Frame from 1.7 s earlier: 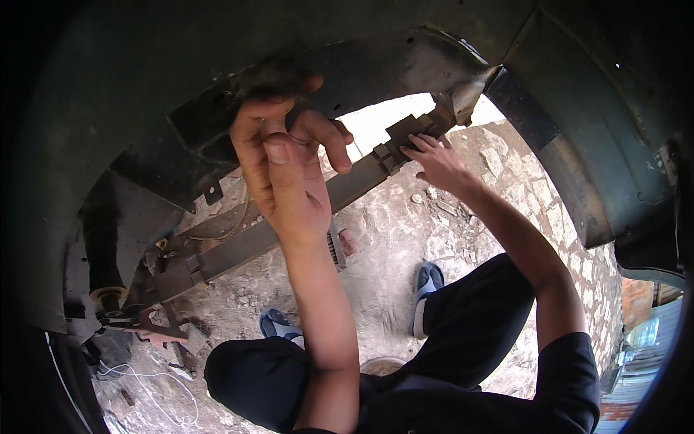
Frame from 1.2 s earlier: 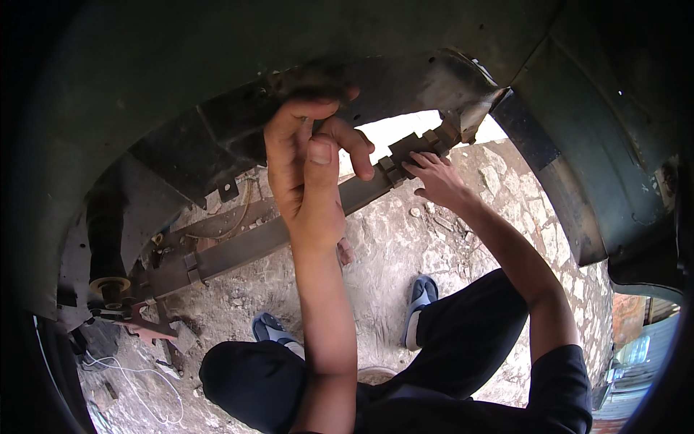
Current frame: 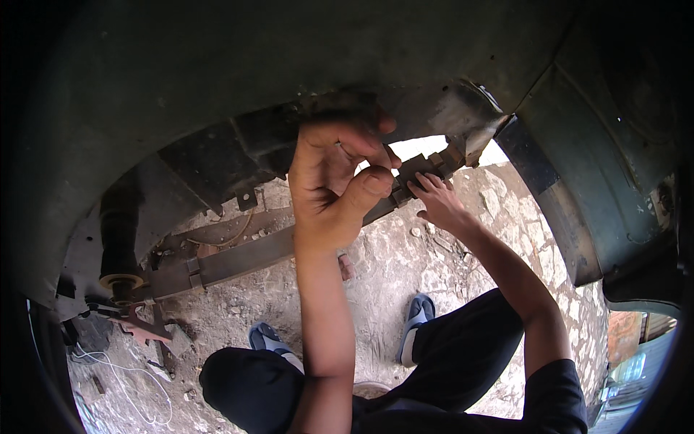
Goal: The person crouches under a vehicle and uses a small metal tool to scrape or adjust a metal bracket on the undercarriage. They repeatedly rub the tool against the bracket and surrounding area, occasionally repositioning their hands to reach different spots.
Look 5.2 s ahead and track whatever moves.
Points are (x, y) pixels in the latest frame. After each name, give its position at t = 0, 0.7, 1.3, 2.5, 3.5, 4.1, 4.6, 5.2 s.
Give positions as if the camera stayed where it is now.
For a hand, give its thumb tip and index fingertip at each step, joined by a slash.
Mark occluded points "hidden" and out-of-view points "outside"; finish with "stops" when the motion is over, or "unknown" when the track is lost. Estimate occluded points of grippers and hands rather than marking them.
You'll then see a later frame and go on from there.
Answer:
left hand: (385, 183)/(359, 132) (372, 179)/(348, 142) (367, 167)/(346, 132) (347, 169)/(339, 134) (356, 158)/(348, 126) (356, 153)/(344, 127) (366, 161)/(350, 128) (366, 159)/(348, 124)
right hand: (420, 215)/(411, 182) (416, 221)/(407, 180) (421, 213)/(412, 173) (416, 218)/(411, 182) (416, 202)/(405, 165) (416, 209)/(406, 173) (416, 216)/(407, 180) (418, 208)/(409, 178)

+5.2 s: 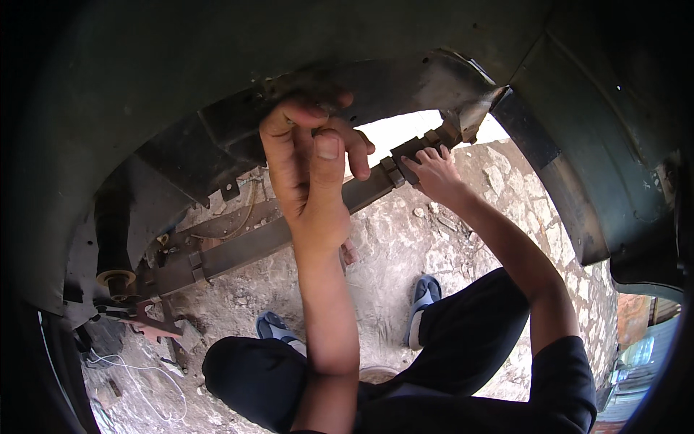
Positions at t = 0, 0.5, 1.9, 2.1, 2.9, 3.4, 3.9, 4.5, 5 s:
left hand: (335, 138)/(316, 105) (338, 141)/(319, 108) (319, 150)/(313, 108) (314, 151)/(305, 107) (298, 161)/(296, 122) (330, 154)/(318, 119) (341, 149)/(333, 117) (332, 149)/(322, 116) (345, 147)/(337, 110)
right hand: (419, 188)/(408, 159) (415, 194)/(405, 162) (414, 194)/(402, 157) (417, 184)/(404, 151) (409, 189)/(396, 162) (416, 193)/(401, 159) (418, 193)/(408, 155) (409, 201)/(401, 162) (416, 202)/(404, 165)

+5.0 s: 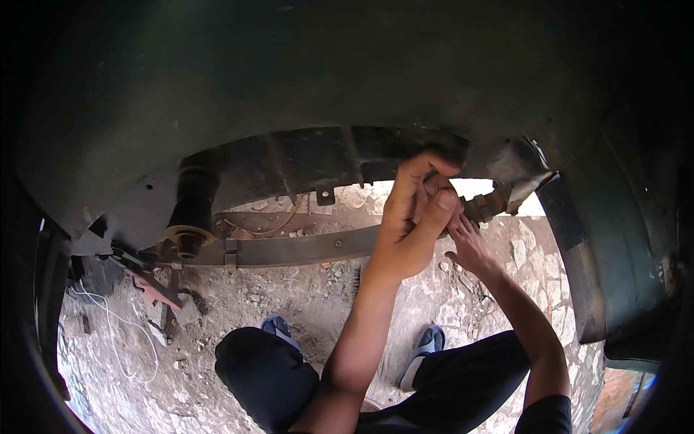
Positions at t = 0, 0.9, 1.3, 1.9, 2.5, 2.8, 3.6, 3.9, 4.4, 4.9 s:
small dark sandpaper piece: (463, 216) (458, 208) (447, 213) (452, 214) (457, 215) (454, 216) hidden hidden (463, 206) (454, 214)
left hand: (451, 194)/(449, 162) (396, 209)/(399, 158) (409, 196)/(402, 147) (475, 195)/(471, 162) (447, 196)/(439, 169) (440, 194)/(425, 170) (474, 191)/(469, 164) (465, 188)/(463, 162) (446, 196)/(441, 171) (436, 197)/(431, 167)
right hand: (450, 254)/(450, 218) (458, 227)/(451, 205) (452, 233)/(443, 210) (462, 235)/(455, 222) (448, 233)/(449, 217) (446, 235)/(447, 219) (446, 234)/(448, 213) (449, 235)/(450, 216) (455, 225)/(456, 208) (446, 234)/(448, 215)

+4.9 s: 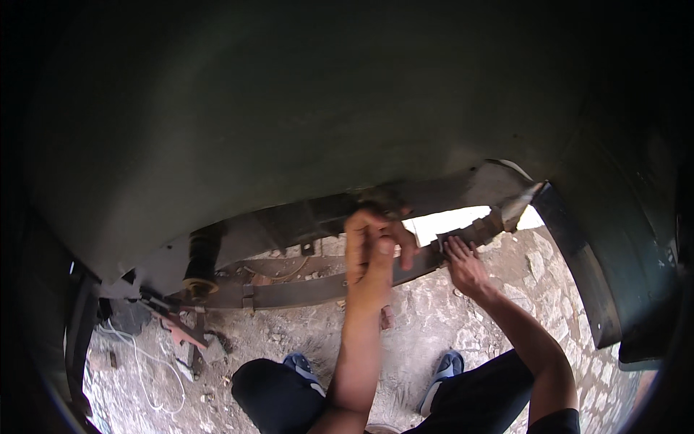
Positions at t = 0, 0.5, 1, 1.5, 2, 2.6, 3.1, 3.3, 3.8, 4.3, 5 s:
small dark sandpaper piece: (453, 242) (448, 242) (447, 243) (447, 255) (441, 241) (446, 253) (443, 241) (443, 245) (446, 254) (459, 262) (449, 252)
left hand: (387, 243)/(384, 216) (385, 245)/(382, 215) (388, 242)/(383, 214) (377, 243)/(370, 211) (374, 251)/(369, 208) (379, 237)/(373, 212) (367, 248)/(361, 214) (371, 244)/(367, 215) (377, 244)/(374, 224) (397, 239)/(399, 223) (388, 240)/(387, 222)
right hand: (448, 262)/(448, 244) (440, 260)/(441, 239) (439, 259)/(439, 237) (441, 271)/(441, 249) (434, 259)/(434, 236) (442, 272)/(441, 249) (434, 261)/(435, 238) (434, 263)/(435, 241) (440, 272)/(440, 249) (447, 275)/(446, 252) (442, 266)/(442, 245)

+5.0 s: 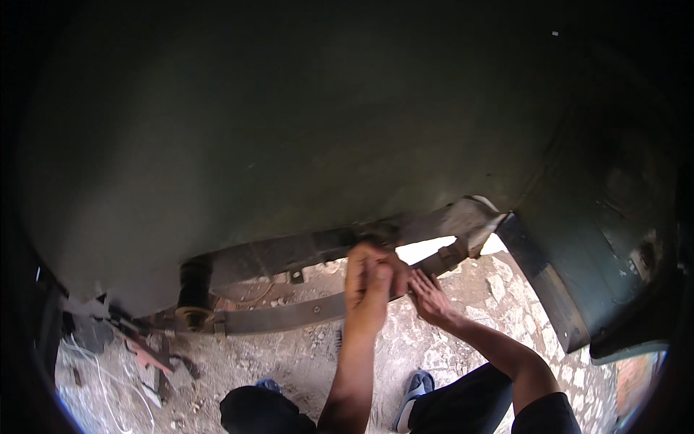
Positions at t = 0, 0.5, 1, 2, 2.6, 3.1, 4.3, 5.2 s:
small dark sandpaper piece: (418, 280) (416, 274) (423, 284) (421, 288) (431, 272) (413, 272) (416, 281) (416, 281)
left hand: (383, 271)/(380, 254) (379, 284)/(376, 263) (388, 265)/(390, 244) (385, 281)/(384, 249) (390, 270)/(388, 239) (383, 271)/(379, 240) (383, 268)/(379, 240) (368, 268)/(366, 236)
right hand: (411, 294)/(410, 273) (410, 294)/(410, 272) (416, 300)/(415, 279) (417, 304)/(414, 283) (427, 279)/(426, 267) (406, 286)/(408, 267) (413, 297)/(411, 277) (409, 299)/(408, 277)

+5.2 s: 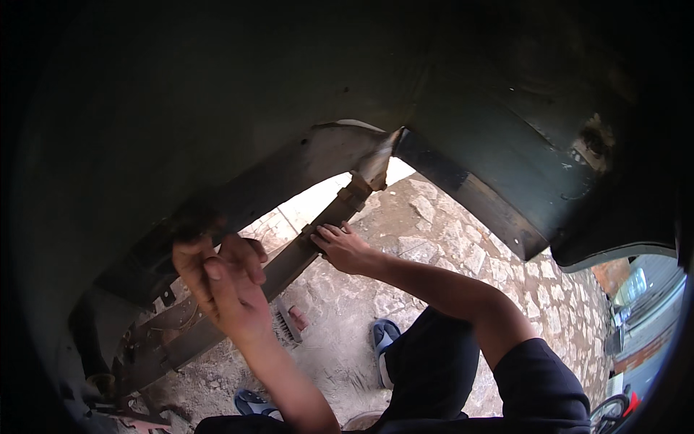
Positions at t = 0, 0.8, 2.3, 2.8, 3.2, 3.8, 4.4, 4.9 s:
small dark sandpaper piece: (323, 234) (320, 236) (320, 236) (337, 228) (327, 236) (314, 233) (313, 233) (323, 244)
left hand: (203, 267)/(193, 228) (206, 277)/(193, 229) (219, 268)/(205, 238) (241, 254)/(231, 227) (235, 256)/(222, 227) (207, 278)/(186, 233) (200, 279)/(177, 238) (201, 277)/(179, 234)
right hand: (323, 256)/(313, 234) (323, 254)/(312, 235) (324, 253)/(313, 233) (333, 243)/(323, 226) (326, 251)/(316, 231) (317, 251)/(305, 230) (321, 252)/(304, 231) (327, 263)/(313, 241)

